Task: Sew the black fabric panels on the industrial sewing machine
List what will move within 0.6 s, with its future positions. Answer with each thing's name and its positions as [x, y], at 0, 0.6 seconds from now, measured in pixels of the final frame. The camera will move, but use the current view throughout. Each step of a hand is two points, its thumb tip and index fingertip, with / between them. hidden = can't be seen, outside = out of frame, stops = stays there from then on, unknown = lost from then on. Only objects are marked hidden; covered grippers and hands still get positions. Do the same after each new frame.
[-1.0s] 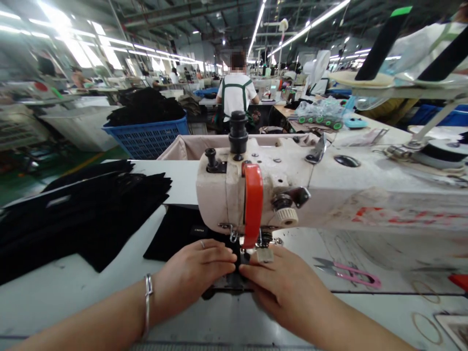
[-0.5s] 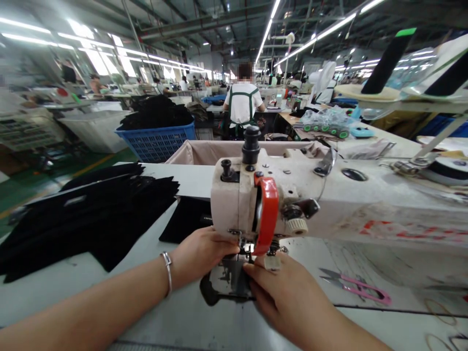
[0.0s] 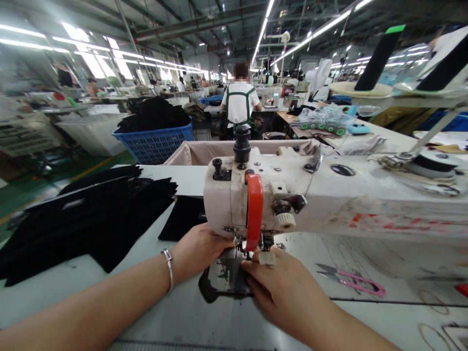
black zippered fabric pouch: [189, 219] [209, 311]
left hand: [230, 241]/[239, 247] [221, 272]/[236, 267]

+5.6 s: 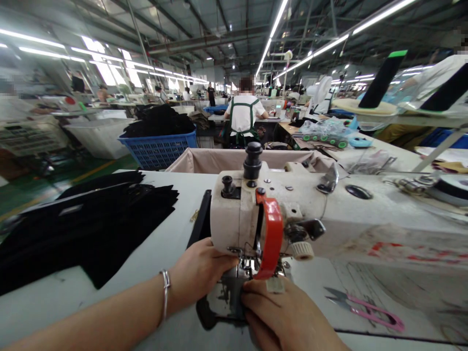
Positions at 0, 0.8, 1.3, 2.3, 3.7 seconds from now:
black zippered fabric pouch: [205, 222] [186, 293] [190, 295] [193, 257] [192, 240]
left hand: [238, 268]/[241, 265] [232, 285]/[245, 288] [234, 347]/[246, 307] [237, 293]/[249, 285] [239, 269]/[245, 274]
right hand: [251, 307]/[238, 304] [259, 312]/[237, 298] [265, 315]/[242, 311] [271, 309]/[241, 282] [257, 278]/[242, 274]

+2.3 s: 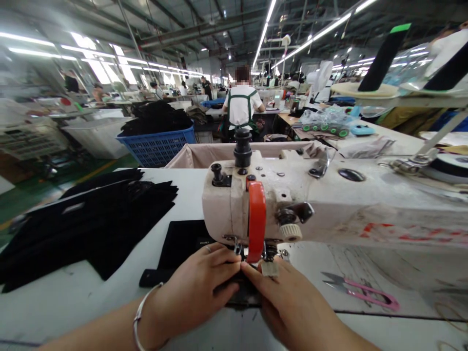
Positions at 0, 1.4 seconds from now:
black zippered fabric pouch: [194, 249] [191, 232]
left hand: [237, 281]/[248, 272] [239, 258]/[244, 262]
right hand: [270, 294]/[241, 270] [256, 266]/[241, 263]

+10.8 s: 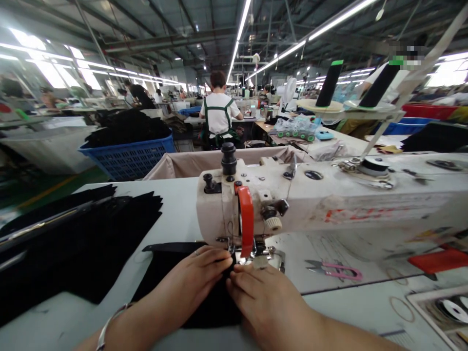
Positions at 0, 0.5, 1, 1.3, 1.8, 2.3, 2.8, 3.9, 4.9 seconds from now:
black zippered fabric pouch: [190, 283] [191, 283] [188, 283] [188, 282] [188, 284] [185, 268] [188, 260] [185, 253] [183, 306]
left hand: [214, 273]/[236, 265] [218, 273]/[238, 265] [222, 334]/[238, 284] [207, 311]/[238, 281] [221, 333]/[240, 286] [224, 305]/[240, 271] [214, 283]/[234, 274] [227, 283]/[235, 287] [221, 269]/[231, 270]
right hand: [234, 299]/[225, 286] [234, 305]/[225, 288] [280, 277]/[265, 273] [251, 305]/[246, 308] [250, 319]/[239, 316] [247, 307]/[233, 304] [253, 303]/[244, 301] [251, 296]/[234, 286] [251, 294]/[234, 281]

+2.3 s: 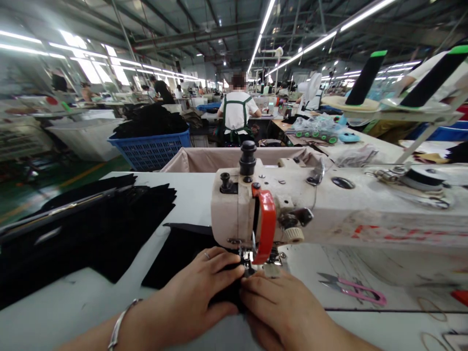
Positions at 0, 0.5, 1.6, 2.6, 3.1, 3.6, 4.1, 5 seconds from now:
black zippered fabric pouch: [194, 261] [197, 254] [194, 246] [189, 298] [211, 305] [206, 301] [200, 293] [210, 308]
left hand: [229, 304]/[247, 273] [220, 280]/[241, 275] [233, 282]/[241, 287] [228, 267]/[238, 270] [225, 281]/[242, 269] unknown
right hand: [252, 311]/[237, 304] [258, 308]/[249, 303] [257, 300]/[241, 287] [257, 297]/[240, 281] [261, 300]/[243, 291] [257, 322]/[243, 319] [222, 276]/[230, 271] outside

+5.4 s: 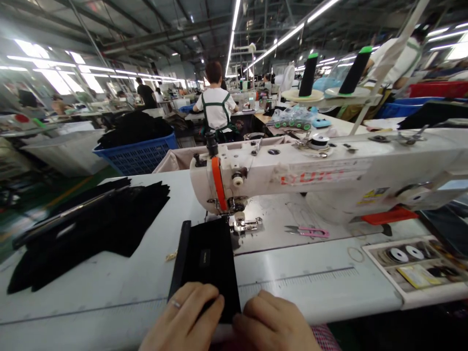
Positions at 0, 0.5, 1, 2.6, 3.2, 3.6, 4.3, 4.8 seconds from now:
black zippered fabric pouch: [205, 263] [205, 265] [202, 254] [201, 253] [204, 264] [204, 264] [206, 265] hidden
pink thread snips: [307, 231] [307, 231] [302, 233] [237, 303] [305, 250] [310, 245] stops
left hand: [205, 316]/[223, 301] [213, 317]/[250, 299] [210, 288]/[215, 293] [211, 288]/[215, 295] [213, 311]/[230, 295] [218, 310]/[235, 308] [228, 317]/[238, 320] unknown
right hand: [243, 331]/[236, 325] [282, 283]/[270, 275] [303, 233]/[310, 242] [232, 302]/[244, 319] [299, 252]/[305, 250] [247, 329]/[239, 326] [247, 326]/[243, 332] unknown

